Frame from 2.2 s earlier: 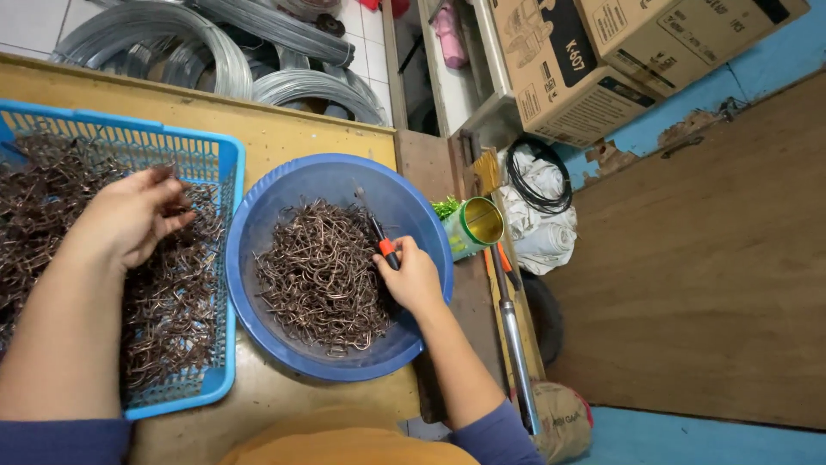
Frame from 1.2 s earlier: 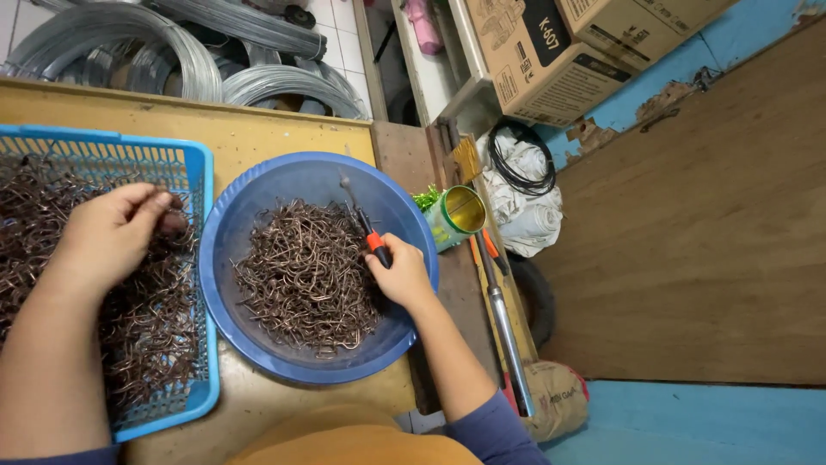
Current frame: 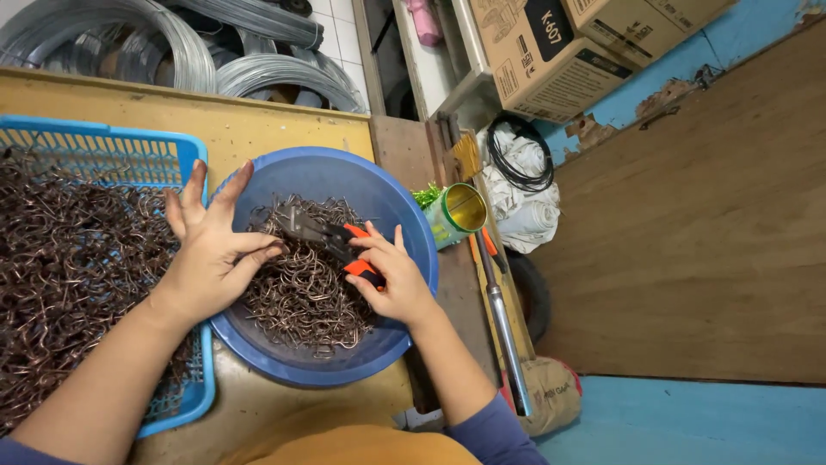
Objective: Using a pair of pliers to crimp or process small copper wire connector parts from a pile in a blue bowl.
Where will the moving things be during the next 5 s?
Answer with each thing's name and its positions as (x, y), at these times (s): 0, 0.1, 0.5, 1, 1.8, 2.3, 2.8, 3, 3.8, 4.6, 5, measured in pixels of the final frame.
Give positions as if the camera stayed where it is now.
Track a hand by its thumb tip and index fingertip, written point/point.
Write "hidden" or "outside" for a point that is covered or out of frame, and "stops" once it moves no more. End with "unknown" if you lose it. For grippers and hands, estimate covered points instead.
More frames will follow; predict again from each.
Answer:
small bent copper wire piece: (285, 238) (286, 238) (288, 238) (290, 238) (296, 244) (300, 246) (292, 240) (292, 242) (303, 250) (295, 247) (295, 248)
left hand: (278, 251)/(283, 254) (279, 253)/(285, 255) (283, 253)/(289, 256) (285, 252)/(292, 256) (294, 259)/(299, 262) (296, 259)/(304, 260) (290, 254)/(295, 250) (292, 257)/(297, 252) (304, 265)/(308, 265) (295, 258)/(300, 255) (295, 258)/(299, 254)
right hand: (350, 278)/(357, 270) (350, 278)/(356, 271) (347, 279)/(355, 270) (346, 279)/(355, 268) (355, 281)/(353, 228) (358, 278)/(355, 234) (338, 290)/(367, 241) (339, 287)/(359, 230) (349, 276)/(355, 242) (352, 276)/(359, 261) (354, 276)/(361, 258)

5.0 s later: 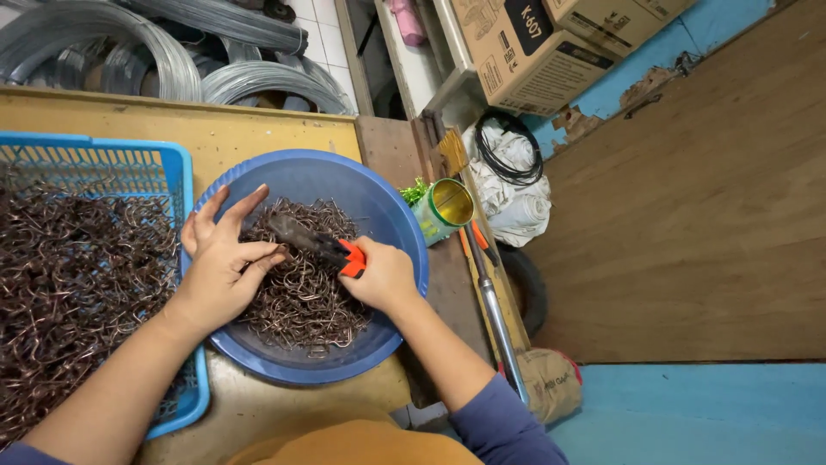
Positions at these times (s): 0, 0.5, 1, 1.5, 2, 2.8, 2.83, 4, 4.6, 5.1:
black pliers with orange handles: (325, 248) (359, 233) (355, 232) (353, 230) (354, 231) (363, 223) (362, 223) (324, 248) (322, 255) (326, 258)
small bent copper wire piece: hidden hidden hidden hidden (160, 196) (233, 222) (233, 217) (273, 265) (276, 266) (282, 268)
left hand: (283, 258)/(288, 254) (300, 288)/(307, 268) (93, 219)/(91, 188) (133, 215)/(136, 200) (163, 198)/(140, 192) (227, 242)/(232, 231) (232, 245)/(234, 236) (258, 282)/(264, 289) (260, 284)/(266, 290) (268, 282)/(272, 290)
right hand: (344, 274)/(350, 257) (358, 254)/(360, 242) (355, 254)/(368, 207) (353, 254)/(359, 220) (351, 250)/(372, 260) (359, 252)/(356, 242) (360, 254)/(358, 244) (359, 268)/(356, 262) (349, 273)/(343, 232) (350, 280)/(344, 233)

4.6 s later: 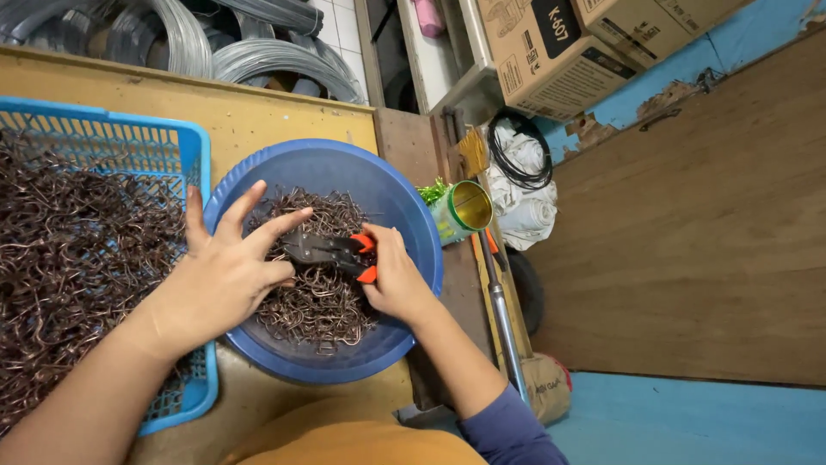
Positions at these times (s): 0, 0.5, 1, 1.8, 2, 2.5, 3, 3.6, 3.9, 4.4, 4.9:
black pliers with orange handles: (339, 252) (342, 255) (342, 253) (344, 255) (342, 255) (341, 252) (344, 256) (339, 258) (341, 257) (372, 238) (369, 234)
left hand: (278, 280)/(284, 286) (286, 278)/(290, 286) (292, 279)/(287, 280) (295, 283)/(292, 285) (292, 283)/(290, 284) (286, 275)/(282, 278) (294, 281)/(286, 283) (285, 279)/(281, 279) (282, 275)/(279, 277) (289, 274)/(278, 275) (215, 217)/(208, 161)
right hand: (365, 272)/(363, 230) (365, 279)/(362, 231) (349, 275)/(361, 235) (337, 276)/(366, 260) (333, 277)/(370, 264) (373, 273)/(362, 245) (365, 278)/(377, 270) (360, 279)/(378, 273) (360, 279)/(378, 273) (372, 263)/(378, 261) (367, 254)/(366, 259)

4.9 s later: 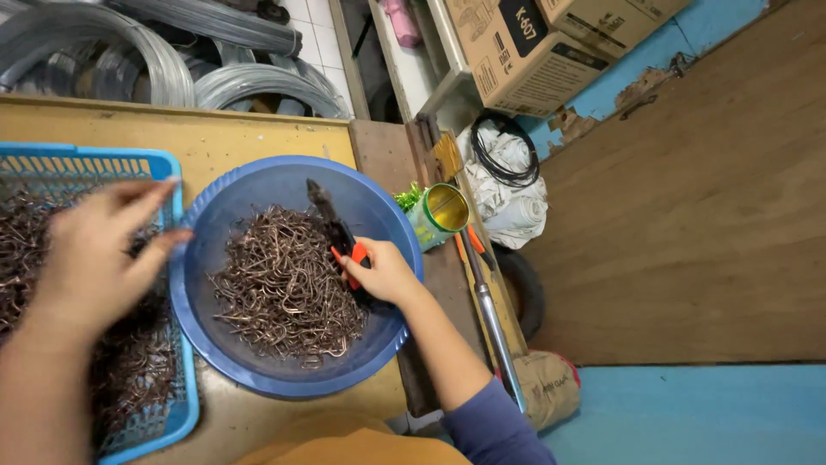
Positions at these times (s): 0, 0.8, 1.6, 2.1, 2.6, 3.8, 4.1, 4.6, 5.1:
black pliers with orange handles: (343, 240) (342, 238) (344, 234) (344, 234) (344, 238) (384, 219) (416, 220) (339, 236) (329, 241)
left hand: (183, 234)/(172, 181) (111, 293)/(87, 263) (73, 260)/(77, 214) (115, 220)/(60, 160) (94, 253)/(85, 238) (289, 244)/(287, 236) (288, 256)/(283, 253) stops
right hand: (343, 260)/(343, 264) (339, 256)/(357, 231) (342, 252)/(367, 257) (342, 251)/(365, 256) (344, 249)/(367, 257) (373, 260)/(377, 242) (387, 249)/(402, 213) (351, 265)/(350, 257) (350, 269)/(348, 260)

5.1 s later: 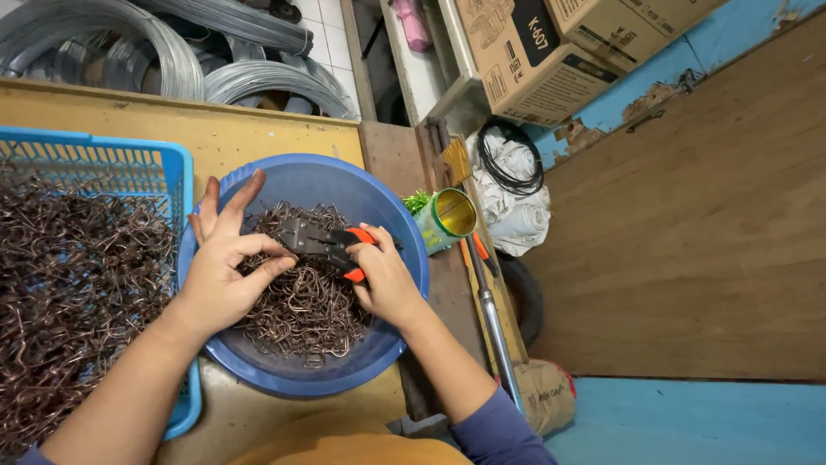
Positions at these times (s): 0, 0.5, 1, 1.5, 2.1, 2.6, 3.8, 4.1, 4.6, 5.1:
black pliers with orange handles: (337, 245) (340, 245) (338, 249) (339, 251) (336, 246) (334, 250) (339, 246) (354, 241) (350, 238) (347, 243)
left hand: (293, 263)/(291, 261) (294, 263)/(294, 261) (298, 263)/(298, 260) (304, 266)/(305, 266) (296, 253)/(296, 250) (301, 258)/(300, 256) (294, 252)/(292, 249) (300, 258)/(298, 256) (238, 241)/(228, 197) (98, 243)/(68, 223)
right hand: (356, 274)/(355, 265) (356, 277)/(352, 265) (352, 282)/(353, 268) (349, 282)/(349, 228) (358, 278)/(358, 232) (349, 277)/(351, 241) (355, 273)/(359, 258) (360, 268)/(362, 250) (362, 243)/(356, 253) (374, 238)/(357, 270)

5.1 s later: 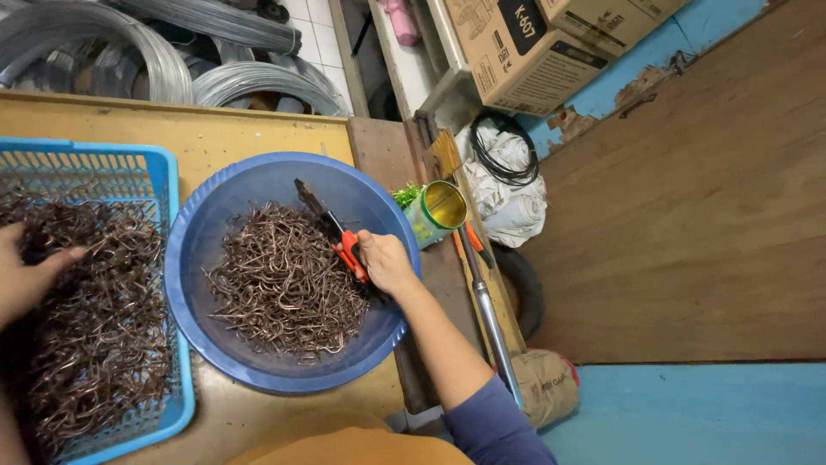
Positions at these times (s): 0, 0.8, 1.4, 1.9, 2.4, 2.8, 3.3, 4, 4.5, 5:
left hand: (89, 245)/(58, 226) (151, 235)/(124, 209) (97, 230)/(107, 207) (103, 220)/(79, 184) (65, 244)/(67, 199) (109, 227)/(97, 201) (86, 208)/(84, 202) (35, 205)/(46, 210) (52, 206)/(45, 201) (84, 206)/(76, 185)
right hand: (361, 229)/(347, 262) (360, 235)/(345, 257) (348, 235)/(361, 267) (337, 248)/(350, 245) (342, 250)/(368, 253) (341, 254)/(360, 256) stops

